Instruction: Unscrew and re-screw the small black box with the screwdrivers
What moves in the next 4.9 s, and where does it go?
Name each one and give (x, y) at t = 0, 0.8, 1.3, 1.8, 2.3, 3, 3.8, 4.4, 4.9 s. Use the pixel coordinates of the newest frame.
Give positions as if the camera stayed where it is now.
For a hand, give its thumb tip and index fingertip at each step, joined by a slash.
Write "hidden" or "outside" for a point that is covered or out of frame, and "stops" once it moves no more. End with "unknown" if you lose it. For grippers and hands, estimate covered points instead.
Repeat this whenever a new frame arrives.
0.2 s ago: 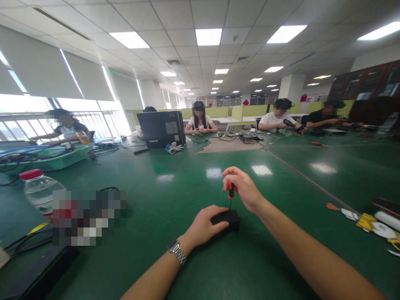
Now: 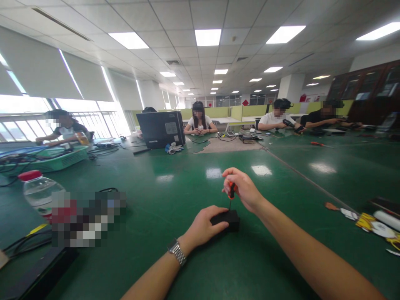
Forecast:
orange and black screwdriver: (232, 193) (233, 192) (233, 192) (232, 192) (232, 192) (233, 195) (225, 202) stops
right hand: (227, 177)/(225, 176) (225, 175)/(226, 175) (226, 173)/(223, 177) (227, 172)/(221, 176) (228, 172)/(223, 177) (231, 175)/(229, 183) (222, 181)/(220, 185) (220, 181)/(221, 181) (220, 183)/(220, 180)

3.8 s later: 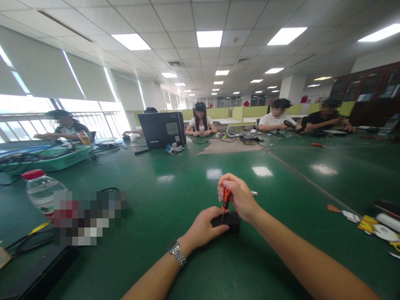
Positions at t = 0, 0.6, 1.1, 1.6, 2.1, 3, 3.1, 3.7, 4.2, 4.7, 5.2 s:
small black box: (226, 222) (226, 222) (226, 222) (226, 222) (226, 222) (221, 215) (218, 213) (217, 213) (207, 205) stops
orange and black screwdriver: (226, 203) (226, 202) (225, 203) (225, 203) (225, 202) (246, 180) hidden hidden hidden hidden hidden
slim clear tester screwdriver: (252, 193) (252, 193) (252, 193) (252, 193) (252, 193) (252, 193) (252, 193) (244, 191) (230, 195) (226, 197) (227, 200)
left hand: (228, 228)/(230, 214) (228, 229)/(230, 213) (228, 228)/(230, 214) (228, 229)/(230, 214) (228, 229)/(230, 214) (223, 221)/(223, 207) (220, 218)/(220, 205) (219, 217)/(218, 204) (208, 204)/(206, 200) stops
right hand: (223, 182)/(221, 186) (221, 182)/(222, 181) (221, 184)/(220, 181) (221, 183)/(220, 183) (221, 183)/(221, 181) (238, 182)/(239, 180) (241, 188)/(245, 183) (250, 192)/(250, 191) (240, 193)/(235, 192) (239, 195)/(234, 195) (239, 200)/(234, 197)

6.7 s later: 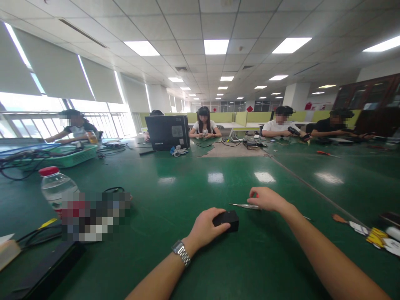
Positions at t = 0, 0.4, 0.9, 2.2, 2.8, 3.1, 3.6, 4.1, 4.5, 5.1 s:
small black box: (226, 222) (228, 224) (230, 232) (233, 236) (233, 236) (233, 236) (232, 236) stops
orange and black screwdriver: (258, 197) (242, 201) (247, 205) (235, 208) (236, 210) (233, 208) (245, 204) (244, 204) (247, 207) (246, 203)
left hand: (229, 227)/(227, 213) (231, 229)/(230, 216) (234, 238)/(235, 224) (236, 243)/(237, 226) (237, 243)/(237, 227) (238, 243)/(239, 228) (236, 242)/(237, 226) (237, 242)/(237, 225) (234, 242)/(233, 223) (227, 241)/(231, 224)
right hand: (249, 201)/(251, 199) (233, 184)/(245, 193) (248, 183)/(255, 197) (223, 195)/(232, 204) (231, 204)/(232, 209) (227, 213)/(236, 213) (249, 196)/(248, 200) (248, 195)/(244, 196) (244, 196)/(260, 201) (250, 194)/(248, 195)

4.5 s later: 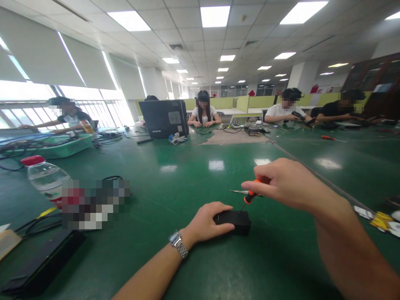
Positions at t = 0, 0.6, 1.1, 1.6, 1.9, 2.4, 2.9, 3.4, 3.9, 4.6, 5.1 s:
orange and black screwdriver: (251, 196) (250, 191) (243, 196) (243, 196) (243, 197) (243, 198) (241, 201) (237, 199) (235, 197) (239, 196) (238, 195)
right hand: (247, 183)/(264, 189) (254, 181)/(251, 183) (249, 186)/(246, 187) (249, 187)/(245, 187) (249, 187)/(245, 187) (248, 188)/(245, 188) (246, 193)/(242, 191) (240, 194)/(228, 188) (237, 192)/(225, 184) (238, 185)/(228, 176) (238, 192)/(233, 180)

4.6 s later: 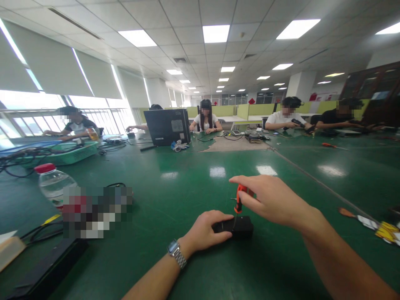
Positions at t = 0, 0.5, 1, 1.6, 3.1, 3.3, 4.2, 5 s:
small black box: (233, 227) (233, 228) (233, 228) (233, 227) (234, 227) (230, 225) (222, 210) (224, 214)
orange and black screwdriver: (239, 203) (238, 203) (240, 203) (243, 203) (258, 193) (258, 193) (252, 193) (241, 201)
slim clear tester screwdriver: (248, 201) (248, 201) (248, 201) (248, 201) (251, 200) (249, 198) (243, 202) (234, 205)
left hand: (231, 236)/(234, 219) (231, 237)/(233, 219) (231, 236)/(233, 218) (231, 236)/(234, 218) (231, 236)/(234, 218) (227, 225)/(229, 213) (220, 215)/(219, 203) (221, 218)/(221, 207)
right hand: (238, 193)/(229, 184) (239, 200)/(233, 187) (237, 194)/(236, 183) (242, 201)/(238, 188) (254, 204)/(257, 200) (254, 203)/(257, 200) (250, 206)/(249, 203) (242, 211)/(239, 209)

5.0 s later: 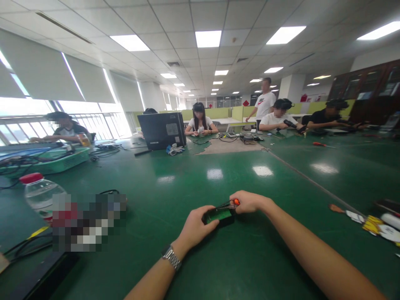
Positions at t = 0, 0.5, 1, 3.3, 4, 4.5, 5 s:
small black box: (219, 217) (218, 216) (218, 216) (60, 269) stops
orange and black screwdriver: (237, 203) (241, 202) (254, 189) (251, 178) (242, 193) stops
slim clear tester screwdriver: (229, 207) (235, 207) (248, 192) (251, 192) hidden hidden hidden
small black box: (40, 277) (40, 277) (40, 277) (154, 233) (228, 228) stops
left hand: (217, 221)/(217, 210) (216, 214)/(220, 207) (217, 221)/(218, 206) (152, 239)/(156, 222) (230, 234)/(234, 220) stops
right hand: (238, 213)/(235, 210) (244, 211)/(240, 211) (253, 195)/(251, 193) (244, 181)/(247, 181) (232, 173)/(234, 181) stops

